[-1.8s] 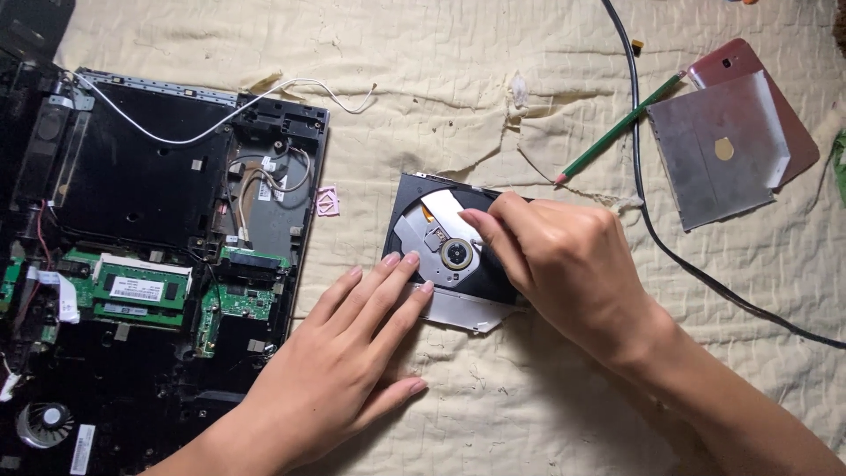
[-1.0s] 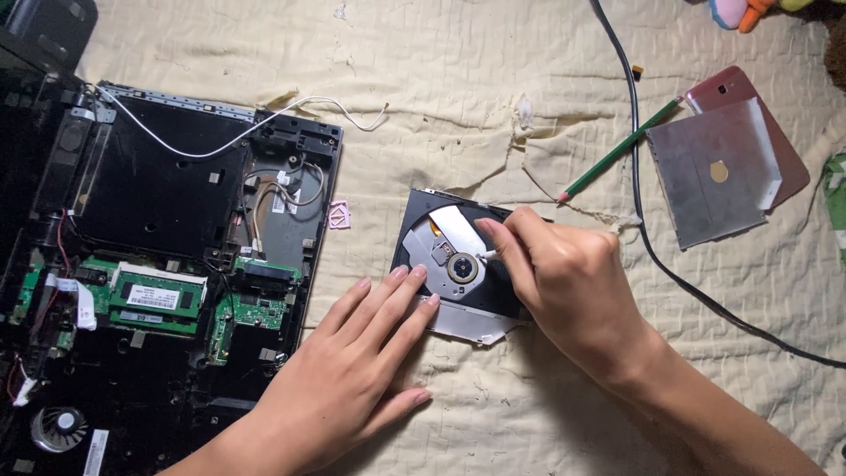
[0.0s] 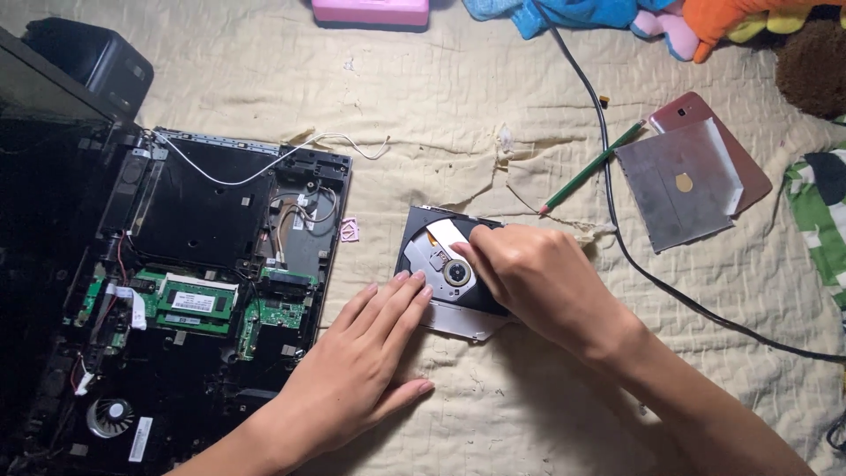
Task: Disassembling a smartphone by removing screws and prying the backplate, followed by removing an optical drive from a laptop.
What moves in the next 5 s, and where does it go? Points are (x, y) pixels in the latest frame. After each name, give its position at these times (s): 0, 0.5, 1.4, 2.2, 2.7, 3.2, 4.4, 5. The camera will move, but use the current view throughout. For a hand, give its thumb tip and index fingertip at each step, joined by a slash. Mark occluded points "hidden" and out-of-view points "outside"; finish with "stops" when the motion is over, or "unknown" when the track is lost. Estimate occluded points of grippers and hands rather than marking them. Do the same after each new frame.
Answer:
right hand: (464, 246)/(492, 262) (474, 238)/(488, 252) (475, 260)/(460, 234) (476, 261)/(442, 219) (480, 252)/(457, 225) (478, 256)/(446, 228) (461, 238)/(470, 236) (468, 237)/(488, 239)

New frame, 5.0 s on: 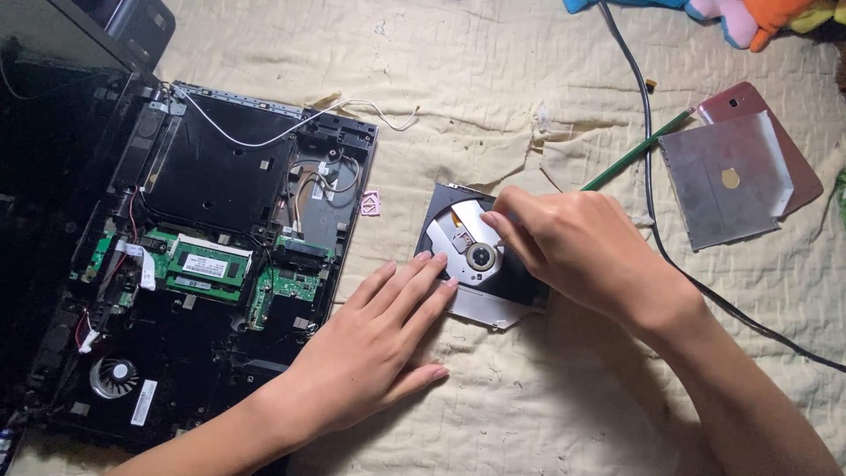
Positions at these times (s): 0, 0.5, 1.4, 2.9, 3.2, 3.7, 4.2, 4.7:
right hand: (493, 219)/(513, 223) (490, 232)/(508, 220) (494, 244)/(505, 211) (496, 222)/(516, 220) (498, 229)/(499, 204) (507, 234)/(504, 209) (511, 242)/(509, 224) (512, 243)/(511, 226)

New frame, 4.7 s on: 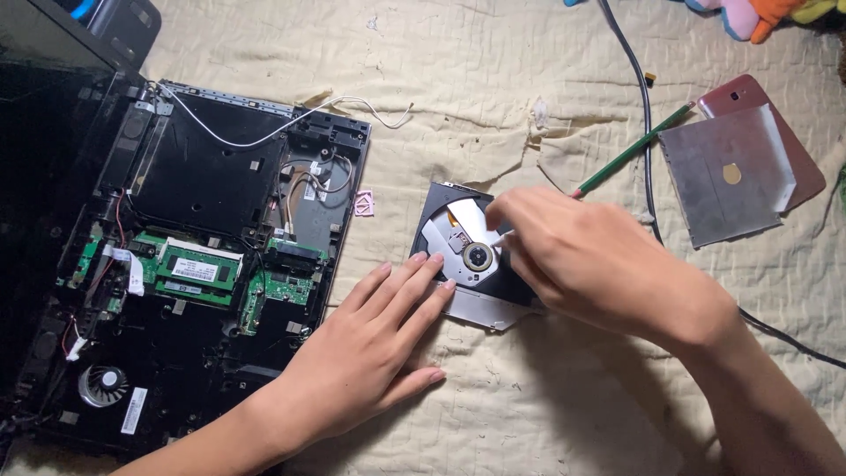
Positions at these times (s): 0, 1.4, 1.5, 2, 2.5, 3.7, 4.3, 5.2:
small white screwdriver: (504, 238) (505, 242) (501, 246) hidden hidden (499, 240) (639, 162) (502, 157)
right hand: (508, 242)/(507, 225) (513, 251)/(519, 240) (519, 251)/(518, 250) (505, 229)/(511, 236) (511, 258)/(523, 258) (507, 239)/(516, 242) (605, 152)/(612, 154) (495, 164)/(496, 139)

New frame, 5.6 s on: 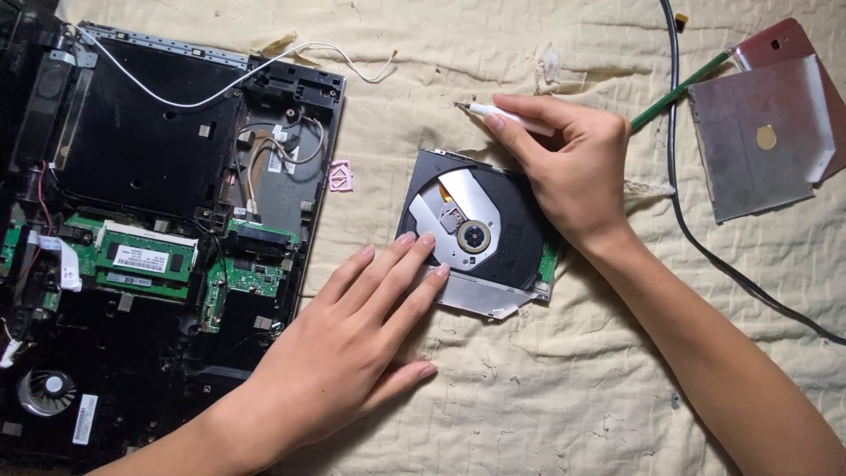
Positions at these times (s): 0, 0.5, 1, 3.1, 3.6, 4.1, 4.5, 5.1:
small white screwdriver: (505, 118) (525, 113) (591, 70) hidden hidden hidden outside outside
left hand: (438, 366)/(441, 264) (439, 363)/(441, 262) (438, 360)/(440, 262) (437, 413)/(440, 311) (437, 419)/(438, 315) (428, 419)/(433, 319) (419, 422)/(425, 326) (413, 428)/(418, 329)
right hand: (494, 124)/(495, 93) (512, 106)/(508, 108) (596, 78)/(574, 51) unknown

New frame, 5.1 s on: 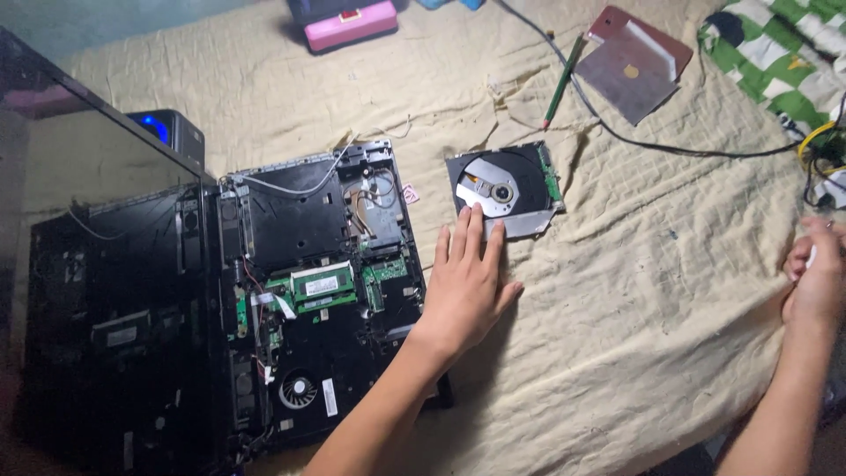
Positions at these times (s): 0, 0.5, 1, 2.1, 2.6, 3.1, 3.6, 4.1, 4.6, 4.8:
small white screwdriver: (812, 257) hidden hidden (632, 90) (654, 86) (723, 45) (644, 92) (572, 136) (562, 138) (568, 132)
metal optical drive cover with label: (628, 73) (628, 73) (628, 73) (644, 56) (639, 48) (657, 39) (592, 176) (548, 190) (534, 194) (529, 195)
left hand: (519, 283)/(494, 220) (520, 282)/(497, 218) (523, 281)/(504, 216) (527, 238)/(512, 186) (525, 241)/(508, 185) (527, 228)/(509, 171) (564, 224)/(505, 154) (551, 262)/(524, 160) (501, 271)/(519, 144) (501, 270)/(510, 149)
right hand: (821, 226)/(812, 226) (796, 229)/(788, 226) (778, 241)/(771, 233) (620, 102)/(630, 101) (657, 93)/(660, 90) (700, 47)/(707, 26) (592, 123)/(583, 125) (548, 148)/(543, 148) (537, 147)/(533, 150) (542, 138)/(536, 138)

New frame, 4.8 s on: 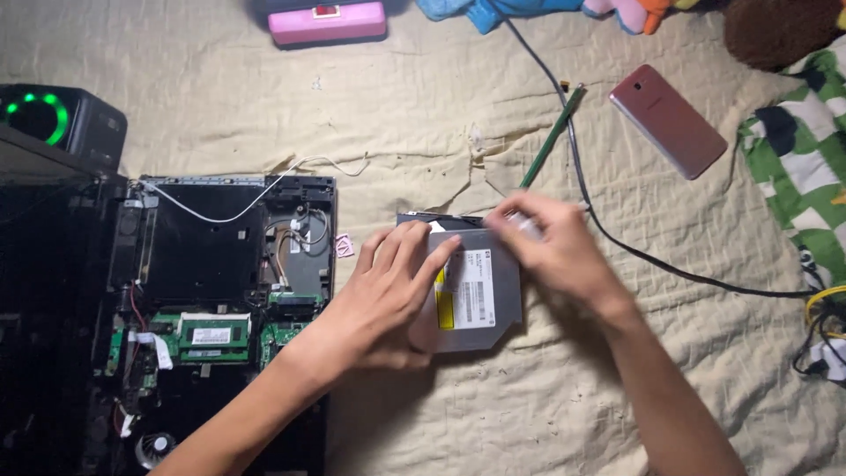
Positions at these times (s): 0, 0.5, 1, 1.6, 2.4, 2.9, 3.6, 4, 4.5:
small white screwdriver: (526, 226) (558, 201) (556, 197) (548, 199) (526, 209) (530, 215) (530, 210) (532, 210) (549, 181)
metal optical drive cover with label: (461, 290) (462, 280) (465, 272) (463, 270) stops
left hand: (419, 359)/(448, 234) (423, 346)/(452, 230) (421, 334)/(460, 225) (422, 331)/(464, 227) (440, 295)/(463, 248) (442, 293)/(463, 248) (473, 393)/(419, 295) (461, 352)/(419, 283) (457, 348)/(419, 278)
right hand: (492, 226)/(488, 222) (534, 188)/(532, 195) (530, 190)/(529, 192) (522, 188)/(523, 198) (486, 235)/(509, 218) (497, 215)/(502, 212) (502, 212)/(504, 205) (503, 210)/(505, 198) (540, 190)/(546, 163)

